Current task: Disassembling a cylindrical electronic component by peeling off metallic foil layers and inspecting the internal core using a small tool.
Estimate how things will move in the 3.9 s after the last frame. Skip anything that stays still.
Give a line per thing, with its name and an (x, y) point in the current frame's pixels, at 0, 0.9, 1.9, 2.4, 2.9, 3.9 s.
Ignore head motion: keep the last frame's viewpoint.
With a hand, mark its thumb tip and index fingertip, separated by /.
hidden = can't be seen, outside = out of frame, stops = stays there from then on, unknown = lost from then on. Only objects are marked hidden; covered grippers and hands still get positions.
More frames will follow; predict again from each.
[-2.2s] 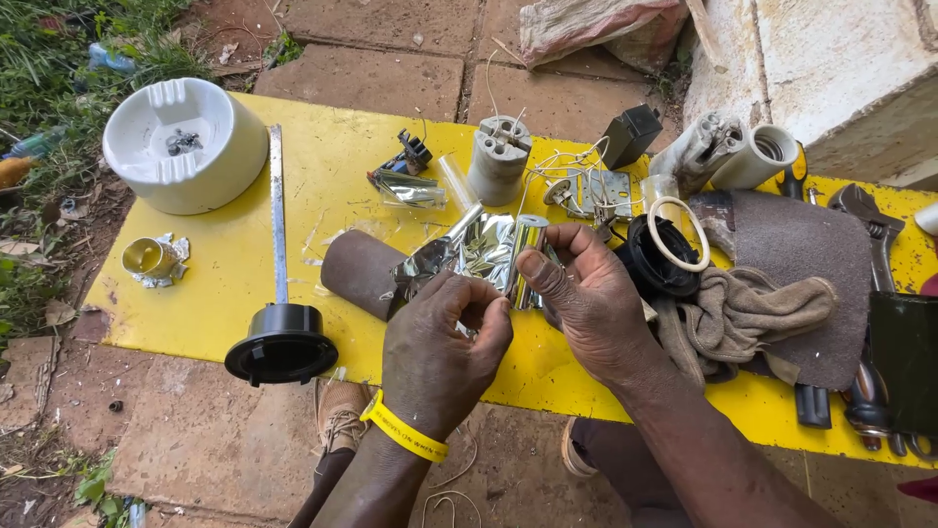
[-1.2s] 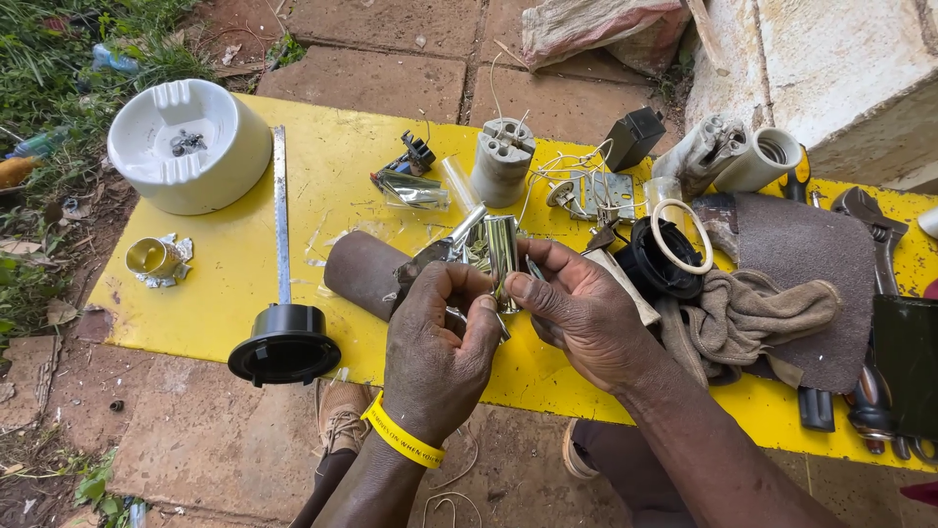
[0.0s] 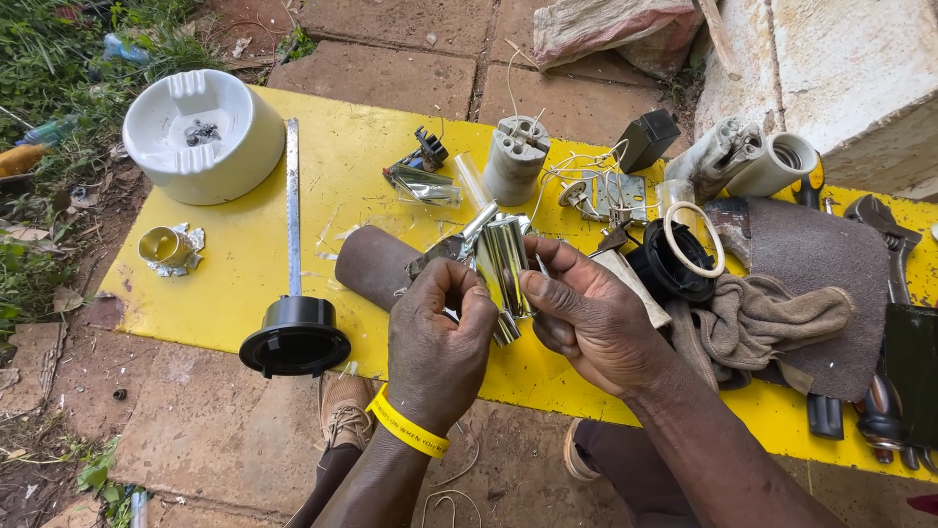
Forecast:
shiny foil-wound cylindrical core: (507, 265) (495, 266) (508, 268) (512, 268) (534, 261) (474, 273)
curled piece of metallic foil: hidden hidden (469, 270) (462, 282) (439, 262) (470, 234)
left hand: (472, 288)/(481, 291) (518, 285)/(490, 267) (472, 267)/(477, 279) (460, 268)/(464, 266) (441, 270)/(415, 229) (451, 259)/(467, 252)
right hand: (530, 282)/(511, 249) (513, 286)/(507, 246) (517, 274)/(509, 247) (509, 277)/(508, 247) (540, 259)/(527, 239) (520, 292)/(501, 260)

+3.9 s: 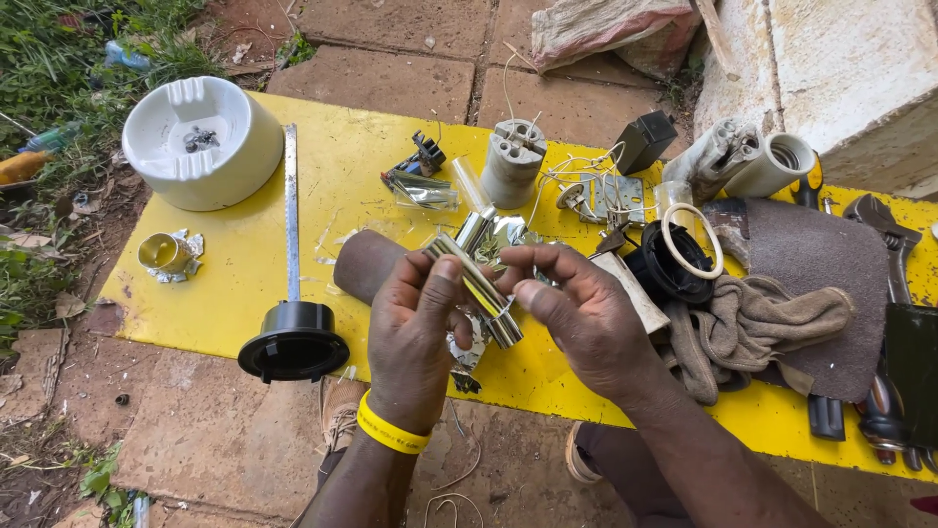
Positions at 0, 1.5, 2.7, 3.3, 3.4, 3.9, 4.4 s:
shiny foil-wound cylindrical core: (469, 274) (487, 268) (498, 286) (498, 287) (498, 290) (506, 295) (509, 293)
small blade tool with teal-wrapped handle: (542, 280) (529, 311) (536, 309) stops
left hand: (446, 260)/(462, 253) (500, 287)/(487, 242) (487, 277)/(501, 250) (493, 279)/(494, 255) (494, 279)/(494, 257) (502, 282)/(510, 262) (499, 286)/(513, 259)
right hand: (515, 292)/(497, 260) (519, 283)/(513, 265) (523, 278)/(515, 264) (529, 269)/(527, 258) stops

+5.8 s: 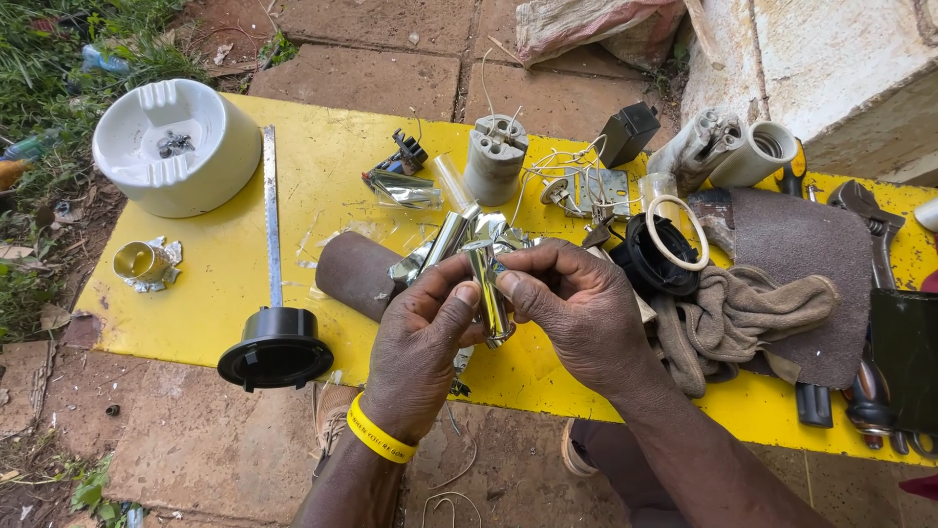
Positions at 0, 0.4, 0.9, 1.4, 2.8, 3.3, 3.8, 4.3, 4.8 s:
shiny foil-wound cylindrical core: (487, 292) (484, 289) (492, 292) (460, 278) (449, 288) (452, 283) (501, 292) (514, 292) (521, 294)
small blade tool with teal-wrapped handle: (501, 273) (498, 273) (496, 272) (493, 271) (525, 297) (531, 351) stops
left hand: (472, 283)/(489, 252) (473, 287)/(483, 249) (482, 294)/(471, 256) (455, 289)/(441, 269) (428, 277)/(427, 284) (431, 273)/(429, 279) (479, 280)/(470, 277) (493, 283)/(490, 278) (503, 282)/(500, 278)
right hand: (504, 281)/(497, 269) (501, 287)/(496, 265) (502, 280)/(502, 264) (501, 274)/(504, 269) (522, 310)/(505, 258) (773, 284)/(771, 275) (848, 348)/(933, 345) (844, 341)/(920, 326) outside

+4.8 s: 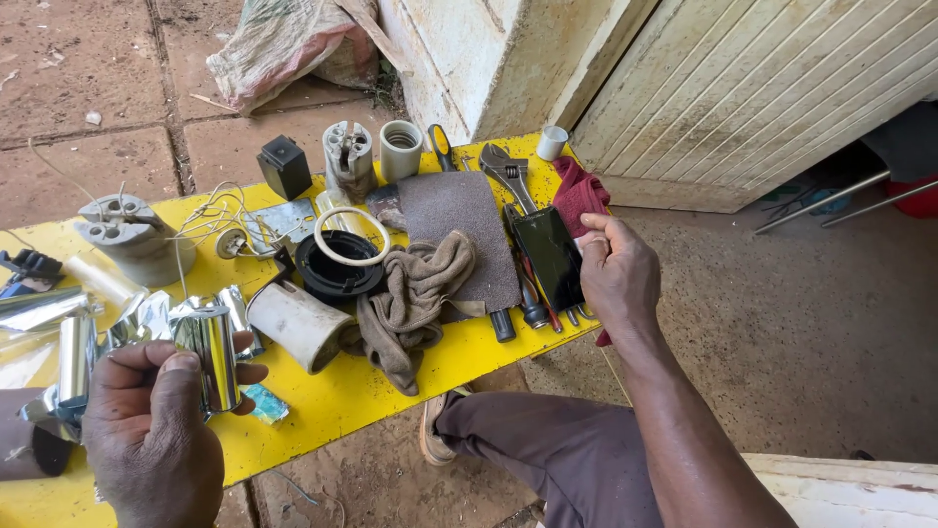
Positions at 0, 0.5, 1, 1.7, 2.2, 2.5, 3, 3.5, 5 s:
shiny foil-wound cylindrical core: (213, 359) (226, 354) (232, 352) (246, 348) (256, 343) (257, 341) (255, 342) (253, 344) (262, 342)
left hand: (184, 358)/(175, 357) (197, 351)/(191, 353) (203, 349)/(197, 347) (223, 343)/(217, 348) (227, 336)/(227, 342) (229, 338)/(227, 339) (228, 334)/(224, 343) (224, 338)/(218, 341) (233, 333)/(229, 340)
right hand: (602, 241)/(585, 220) (589, 249)/(567, 232) (588, 251)/(567, 232) (601, 238)/(580, 215) (598, 227)/(581, 207) (600, 227)/(583, 206) (601, 224)/(584, 204) (585, 245)/(565, 229) (593, 249)/(568, 252)

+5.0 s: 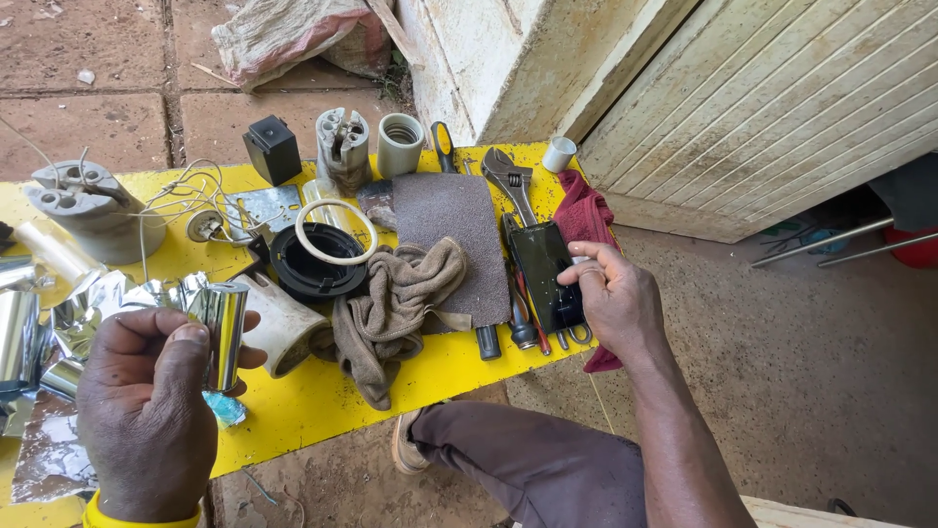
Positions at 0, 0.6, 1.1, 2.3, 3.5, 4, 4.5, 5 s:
shiny foil-wound cylindrical core: (223, 337) (248, 330) (228, 332) (239, 321) (244, 321) (242, 328) stops
left hand: (192, 325)/(185, 332) (223, 324)/(216, 321) (214, 343)/(183, 330) (236, 323)/(209, 321) (239, 324)/(213, 320) (226, 318)/(213, 326) (221, 317)/(210, 327) (218, 318)/(211, 327)
right hand: (590, 270)/(564, 270) (494, 249)/(479, 230) (254, 322)/(232, 275) (564, 249)/(560, 213) (560, 260)/(552, 227) (591, 255)/(576, 227) (602, 238)/(586, 224) (597, 253)/(584, 227)

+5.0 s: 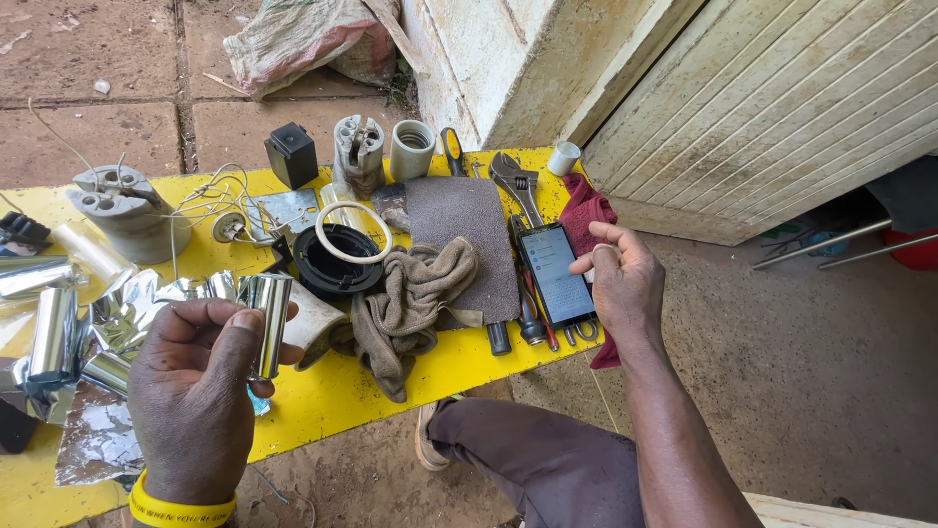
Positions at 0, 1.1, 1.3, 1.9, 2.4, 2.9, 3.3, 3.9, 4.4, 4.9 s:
shiny foil-wound cylindrical core: (267, 326) (268, 326) (268, 327) (269, 326) (253, 327) (276, 321) (281, 320) (273, 301) (275, 298) (275, 291)
left hand: (246, 313)/(240, 321) (247, 311)/(240, 321) (246, 311)/(239, 321) (248, 310)/(241, 320) (230, 312)/(222, 322) (258, 305)/(252, 313) (262, 305)/(255, 315) (254, 310)/(259, 304) (244, 307)/(260, 303) (262, 316)/(265, 311)
right hand: (603, 251)/(590, 227) (596, 252)/(587, 224) (596, 260)/(576, 241) (582, 259)/(567, 252) (526, 252)/(507, 242) (579, 279)/(560, 263) (591, 262)/(570, 242) (276, 291)/(280, 271) (265, 286)/(256, 269) (271, 285)/(272, 245)

